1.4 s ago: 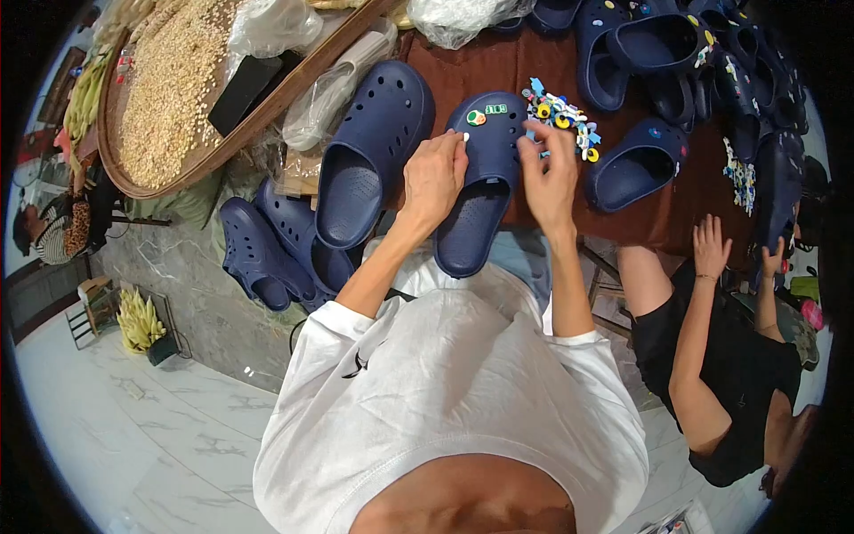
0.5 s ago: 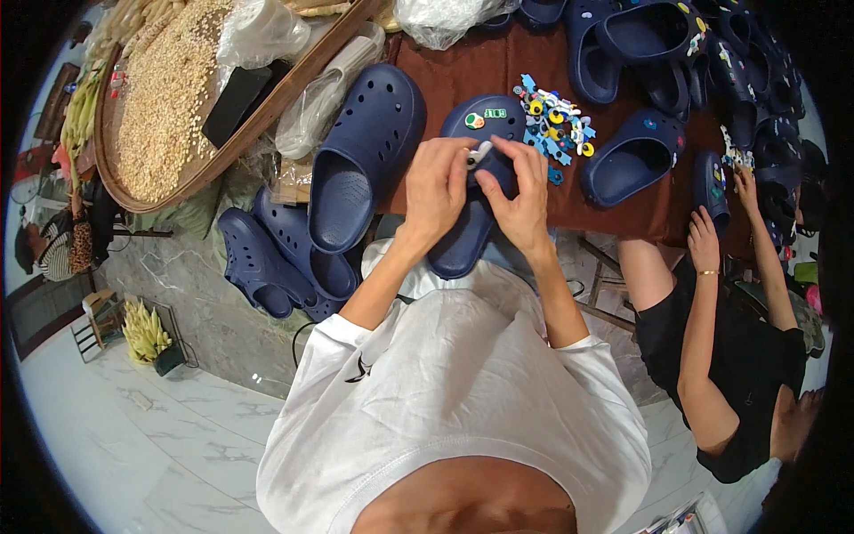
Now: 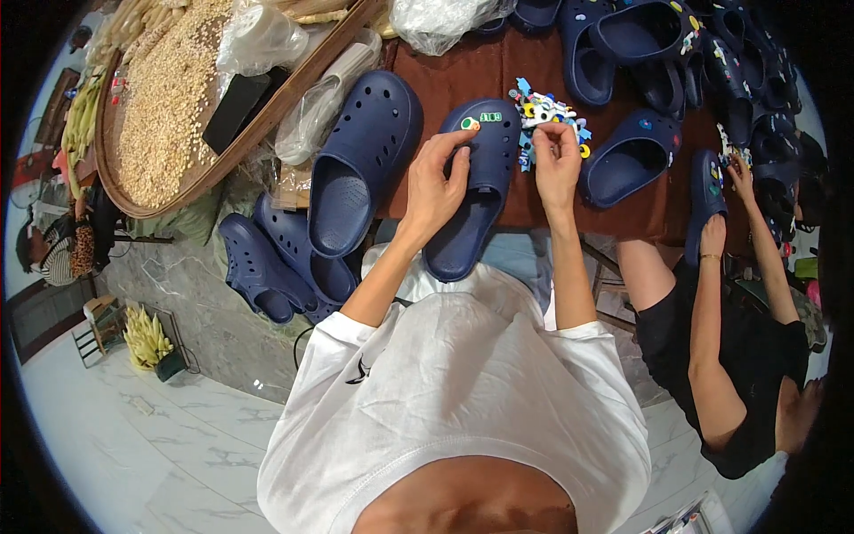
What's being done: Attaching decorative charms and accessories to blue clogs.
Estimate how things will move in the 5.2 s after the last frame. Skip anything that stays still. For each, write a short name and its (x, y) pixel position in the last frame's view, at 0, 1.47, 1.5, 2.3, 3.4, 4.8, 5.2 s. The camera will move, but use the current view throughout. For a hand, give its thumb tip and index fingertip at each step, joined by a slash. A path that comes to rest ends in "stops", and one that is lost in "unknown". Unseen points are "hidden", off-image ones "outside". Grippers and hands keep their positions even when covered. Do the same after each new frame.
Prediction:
navy clog with green tag: (472, 184) (468, 187) (468, 187) (470, 185) (466, 181) (409, 162) (181, 287)
left hand: (466, 148)/(472, 130) (475, 120)/(468, 111) (475, 119)/(469, 112) (469, 102)/(468, 100) (479, 204)/(482, 184) (348, 205)/(378, 184) (166, 310)/(166, 297)
right hand: (534, 130)/(534, 126) (492, 112)/(493, 109) (494, 111)/(494, 108) (492, 111)/(495, 97) (492, 128)/(493, 115) (525, 155)/(539, 136) (524, 154)/(538, 136)

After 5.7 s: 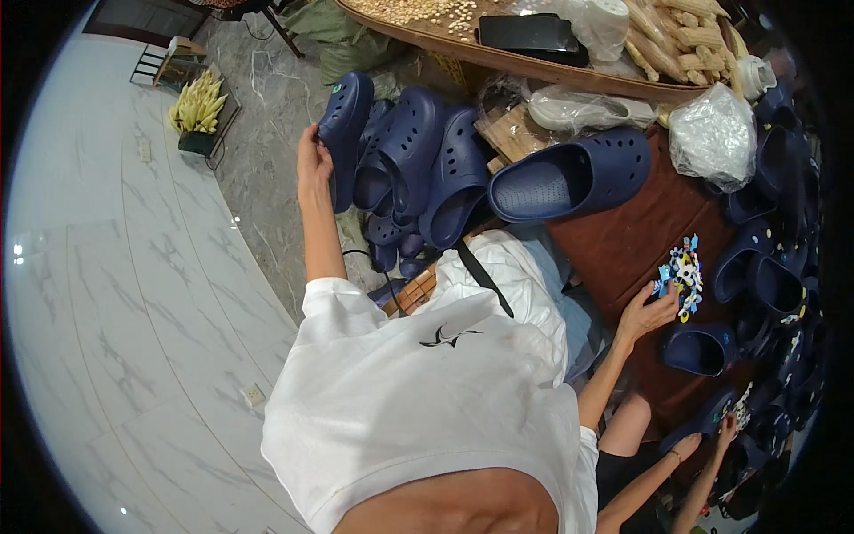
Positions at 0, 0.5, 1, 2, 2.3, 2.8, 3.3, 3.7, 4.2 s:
navy clog with green tag: (343, 136) (337, 124) (347, 111) (370, 99) (372, 98) (390, 85) stops
navy blue clog: (571, 176) (571, 176) (571, 176) (571, 176) (571, 176) (571, 176) (582, 175) (595, 210) (606, 257)
left hand: (309, 122)/(313, 125) (314, 114)/(322, 118) (336, 99)/(335, 108) (366, 117)/(361, 117) (365, 114)/(358, 113) (353, 64)/(357, 58) (573, 192)/(571, 182) (607, 222)/(605, 213) (594, 285)/(609, 268)
right hand: (653, 282)/(672, 280) (656, 286)/(674, 284) (656, 287)/(674, 284) (656, 291)/(673, 288) (657, 291)/(673, 287) (656, 290)/(674, 289) (609, 260)/(628, 247) (635, 278)/(642, 272) (676, 275)/(687, 273)

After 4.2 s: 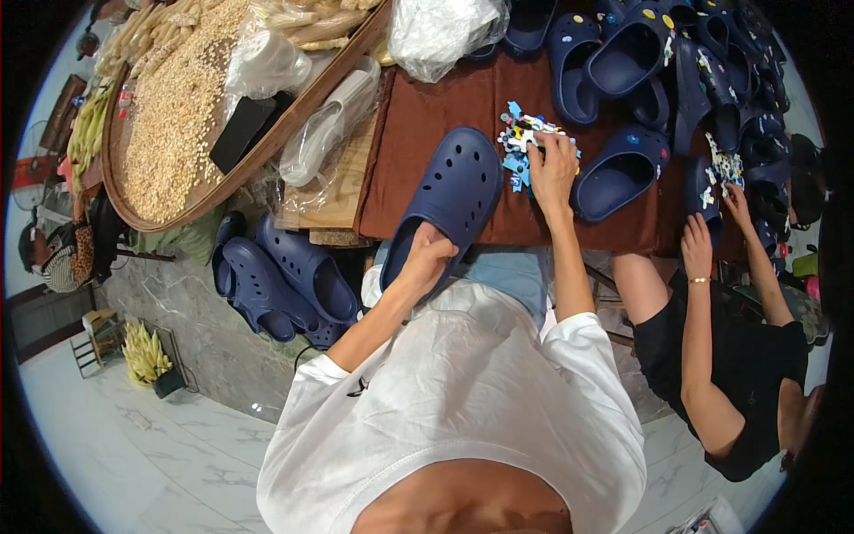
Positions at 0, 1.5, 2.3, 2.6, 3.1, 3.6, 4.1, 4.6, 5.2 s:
left hand: (455, 243)/(460, 213) (459, 189)/(464, 168) (436, 219)/(447, 192) (429, 219)/(447, 185) (442, 216)/(452, 192) (450, 213)/(454, 200) (463, 215)/(465, 211) (467, 222)/(460, 219) (471, 223)/(465, 208)
right hand: (530, 147)/(537, 135) (477, 159)/(484, 132) (473, 164)/(480, 141) (490, 161)/(491, 141) (526, 176)/(531, 166) (519, 186)/(527, 175) (486, 225)/(482, 216) (483, 224)/(481, 215) (495, 208)/(491, 201)

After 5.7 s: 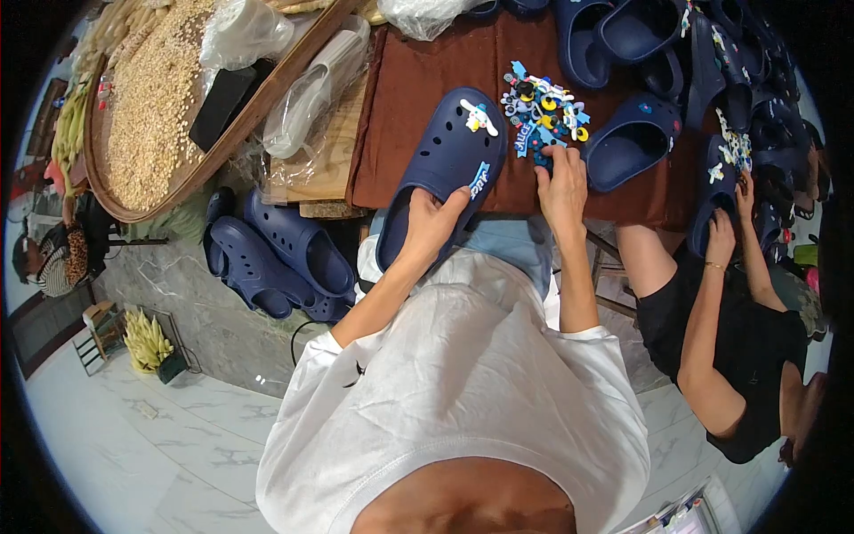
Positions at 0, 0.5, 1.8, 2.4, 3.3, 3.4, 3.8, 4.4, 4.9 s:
blue flower charm: hidden (516, 154) (486, 143) stops
round yellow charm: hidden hidden hidden hidden (547, 105) (541, 105) (468, 128) (462, 135) (453, 126)
left hand: (465, 188)/(458, 174) (466, 182)/(462, 165) (458, 194)/(465, 194) (458, 192)/(468, 188) (419, 159)/(445, 139) (424, 162)/(448, 140) (441, 179)/(457, 145) (465, 194)/(473, 177) (449, 186)/(459, 150)
right hand: (542, 165)/(547, 152) (527, 160)/(522, 148) (487, 141)/(499, 133) (497, 127)/(498, 125) (542, 106)/(554, 98) (545, 106)/(554, 102) (487, 127)/(486, 122) (478, 133)/(479, 129) (462, 136)/(465, 124)

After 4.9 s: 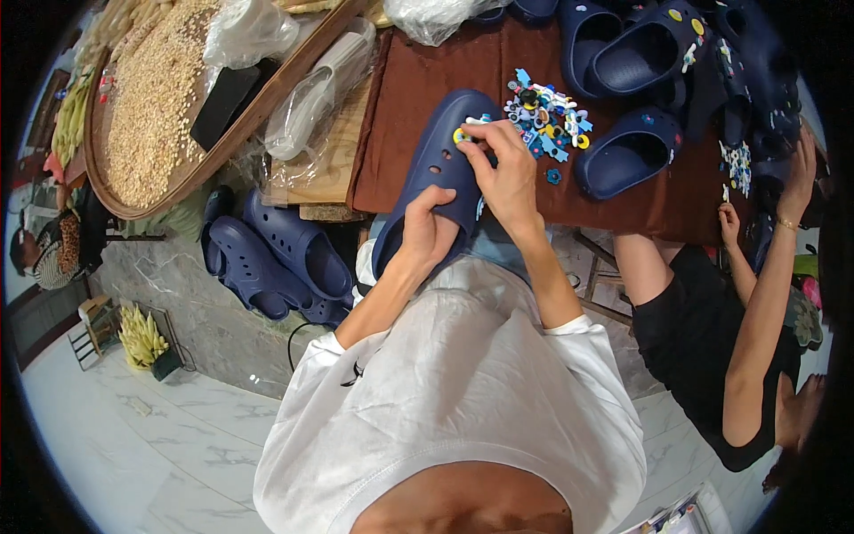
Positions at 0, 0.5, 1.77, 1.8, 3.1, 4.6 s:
small dark charm: hidden hidden hidden hidden (526, 138) (449, 160)
left hand: (451, 193)/(461, 157) (428, 175)/(444, 147) (438, 168)/(450, 158) (439, 169)/(450, 158) (405, 165)/(429, 154) (442, 153)/(448, 152)
right hand: (466, 144)/(469, 132) (493, 123)/(496, 110) (454, 147)/(462, 146) (455, 148)/(463, 147) (516, 135)/(524, 124) (460, 168)/(459, 154)

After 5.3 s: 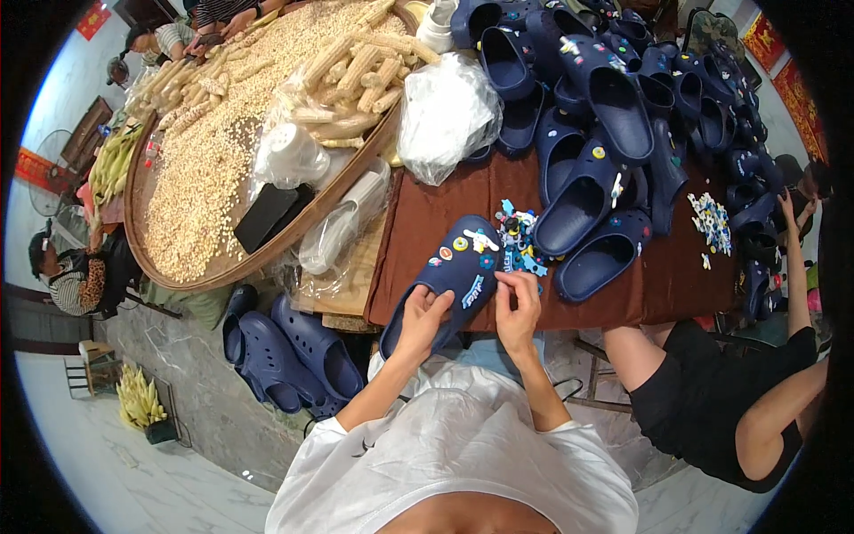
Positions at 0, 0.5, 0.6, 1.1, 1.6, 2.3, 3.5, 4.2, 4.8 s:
navy blue clog: (442, 284) (432, 142) (437, 112) (446, 78) (413, 114) (409, 163) stops
navy blue clog: (271, 358) (271, 358) (271, 358) (271, 358) (271, 358) (276, 355) (438, 305) stops
blue flower charm: hidden hidden hidden hidden hidden hidden (529, 284) (462, 273) (467, 280)
left hand: (450, 289)/(448, 278) (411, 122)/(410, 123) (418, 84)/(419, 83) (476, 73)/(459, 67) (432, 141)/(427, 118) (264, 359)/(276, 365) (443, 306)/(443, 298) (462, 304)/(459, 296) (457, 313)/(458, 312)
right hand: (502, 285)/(499, 275) (508, 293)/(507, 284) (507, 293)/(505, 284) (516, 291)/(511, 284) (517, 287)/(512, 279) (514, 290)/(509, 281) (530, 288)/(534, 280) (472, 267)/(471, 259) (473, 274)/(476, 272)

